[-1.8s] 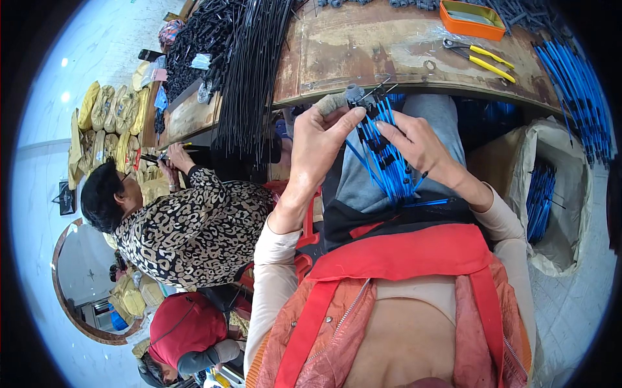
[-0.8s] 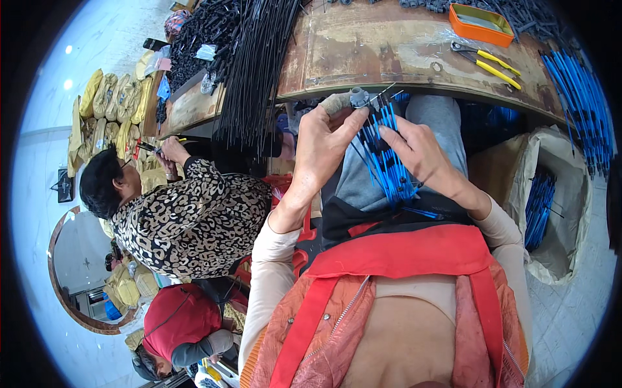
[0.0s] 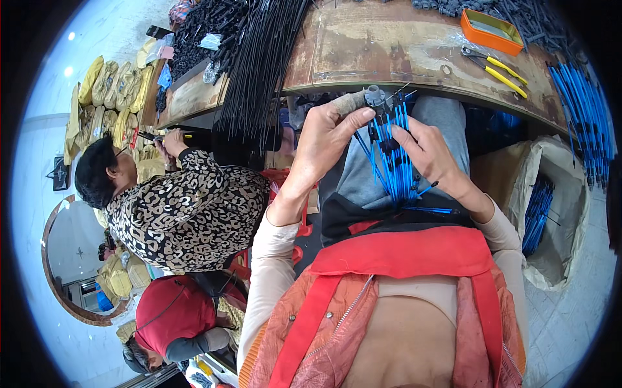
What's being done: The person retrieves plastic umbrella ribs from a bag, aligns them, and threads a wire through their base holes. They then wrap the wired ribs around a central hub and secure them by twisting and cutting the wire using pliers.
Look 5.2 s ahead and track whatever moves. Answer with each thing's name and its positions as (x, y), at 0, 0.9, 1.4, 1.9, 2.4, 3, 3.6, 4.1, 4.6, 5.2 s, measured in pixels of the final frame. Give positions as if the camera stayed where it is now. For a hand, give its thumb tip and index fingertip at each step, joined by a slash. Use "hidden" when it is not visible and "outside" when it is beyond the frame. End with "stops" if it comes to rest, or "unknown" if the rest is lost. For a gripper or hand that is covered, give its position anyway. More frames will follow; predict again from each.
bundle of blue umbrella ribs: (394, 155) (393, 158) (389, 160) (391, 160) (384, 155) (381, 154) (384, 162) (388, 166) (376, 183) (371, 186)
grey notched plastic hub: (374, 96) (372, 96) (365, 98) (371, 98) (359, 93) (361, 88) (355, 98) (365, 97) (348, 127) (337, 136)
left hand: (372, 112)/(375, 99) (385, 114)/(377, 102) (369, 114)/(369, 104) (374, 112)/(377, 100) (366, 102)/(368, 94) (363, 97)/(372, 93) (362, 101)/(366, 96) (365, 109)/(387, 93) (367, 137)/(366, 126) (364, 154)/(356, 131)
right hand: (394, 128)/(394, 130) (392, 132)/(394, 130) (384, 138)/(389, 131) (388, 137)/(392, 135) (383, 131)/(389, 134) (378, 133)/(378, 142) (372, 138)/(379, 154) (382, 143)/(386, 149) (367, 169)/(372, 164) (369, 163)/(375, 160)

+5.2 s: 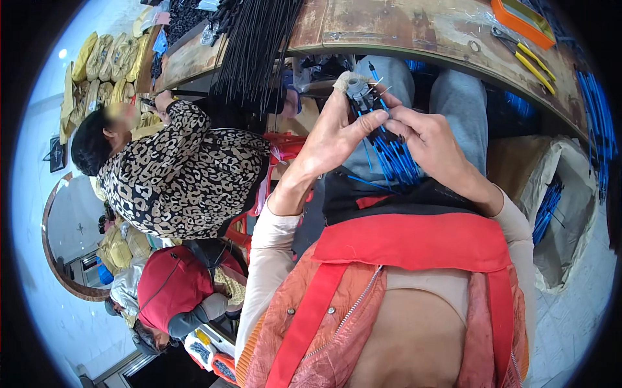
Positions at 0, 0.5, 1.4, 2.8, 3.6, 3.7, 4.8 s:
bundle of blue umbrella ribs: (389, 150) (396, 148) (327, 161) (399, 178) (441, 194) (437, 197) (423, 182)
grey notched plastic hub: (357, 89) (363, 88) (279, 123) (375, 127) (454, 140) (451, 142) (437, 135)
yellow-handled pliers: (523, 53) (523, 53) (523, 53) (523, 53) (500, 158) (497, 152) (484, 163)
left hand: (386, 113)/(378, 87) (390, 99)/(384, 89) (308, 135)/(308, 120) (408, 146)/(404, 136) (465, 159)/(462, 150) (461, 160)/(459, 147) (448, 164)/(444, 150)
right hand: (389, 124)/(394, 123) (395, 125)/(397, 122) (328, 136)/(327, 124) (513, 116)/(515, 100) (510, 171)/(501, 136) (515, 169)/(498, 133) (495, 183)/(504, 153)

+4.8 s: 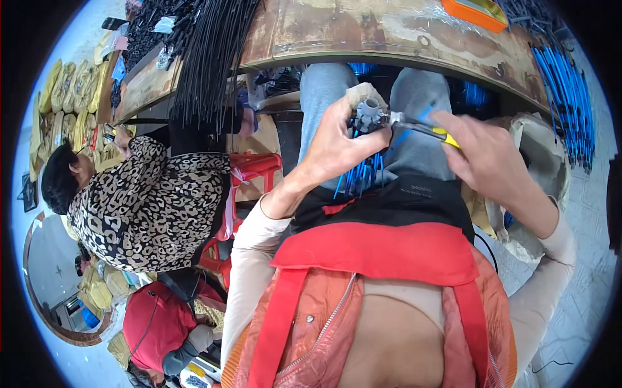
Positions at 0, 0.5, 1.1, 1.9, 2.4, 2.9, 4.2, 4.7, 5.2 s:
bundle of blue umbrella ribs: (364, 163) (359, 151) (343, 134) (341, 124) (330, 124) (337, 127) (328, 132) (331, 130) (335, 131)
grey notched plastic hub: (369, 112) (362, 98) (345, 83) (341, 66) (316, 71) (335, 72) (324, 75) (331, 73) (342, 75)
yellow-handled pliers: (428, 128) (425, 136) (392, 114) (403, 80) (389, 98) (401, 97) (401, 102) (388, 87) (406, 107)
left hand: (388, 139)/(381, 125) (381, 122)/(385, 99) (365, 103)/(361, 86) (369, 89)/(363, 67) (348, 94)/(346, 74) (358, 101)/(363, 77) (352, 108)/(362, 85) (357, 100)/(363, 73) (371, 125)/(378, 72)
right hand: (445, 147)/(444, 110) (430, 161)/(423, 147) (410, 105)/(403, 146) (412, 100)/(418, 107) (398, 107)/(388, 103) (405, 104)/(394, 112) (430, 117)/(396, 85) (422, 103)/(382, 65) (417, 149)/(412, 101)

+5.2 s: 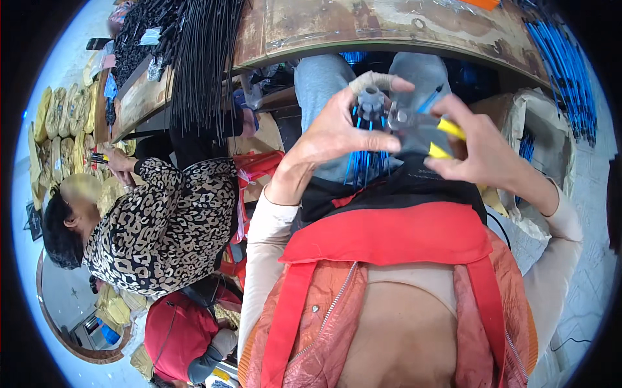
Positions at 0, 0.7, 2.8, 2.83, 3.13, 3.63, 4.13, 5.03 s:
bundle of blue umbrella ribs: (368, 155) (368, 151) (315, 105) (326, 105) (390, 93) (371, 162) (371, 168) (366, 163)
yellow-handled pliers: (434, 133) (435, 121) (468, 36) stops
left hand: (403, 150)/(405, 94) (410, 141)/(402, 95) (191, 72)/(210, 64) (217, 68)/(230, 62) (306, 57)/(321, 61) (344, 165)/(356, 140) (361, 166)/(365, 158) (351, 141)/(358, 149)
right hand: (439, 165)/(433, 117) (449, 152)/(444, 123) (438, 56)/(438, 16) (426, 65)/(418, 18) (394, 118)/(387, 70) (385, 157)/(372, 139) (383, 166)/(381, 147) (381, 150)/(375, 149)

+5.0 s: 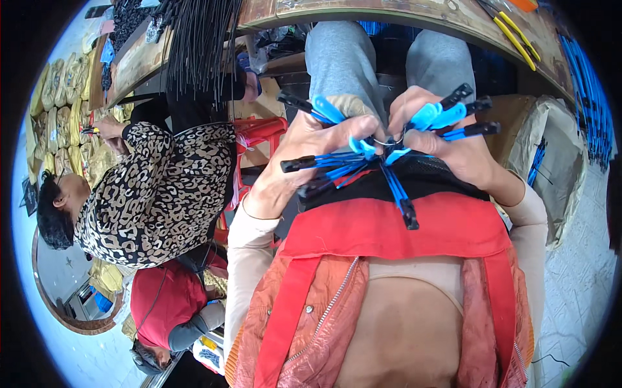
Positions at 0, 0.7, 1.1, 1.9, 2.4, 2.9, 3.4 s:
bundle of blue umbrella ribs: (384, 150) (416, 122) (418, 109) (377, 103) (413, 141) (416, 153) (412, 155)
grey plastic runner tube: hidden hidden hidden hidden (415, 112) (420, 133) (420, 147)
left hand: (370, 123)/(376, 133) (414, 129)/(412, 119) (400, 115)/(409, 103) (361, 123)/(379, 94) (403, 155)/(404, 128) (401, 168)/(405, 151) (405, 162)/(401, 135)
right hand: (406, 140)/(396, 136) (436, 115)/(420, 105) (437, 138)/(419, 95) unknown

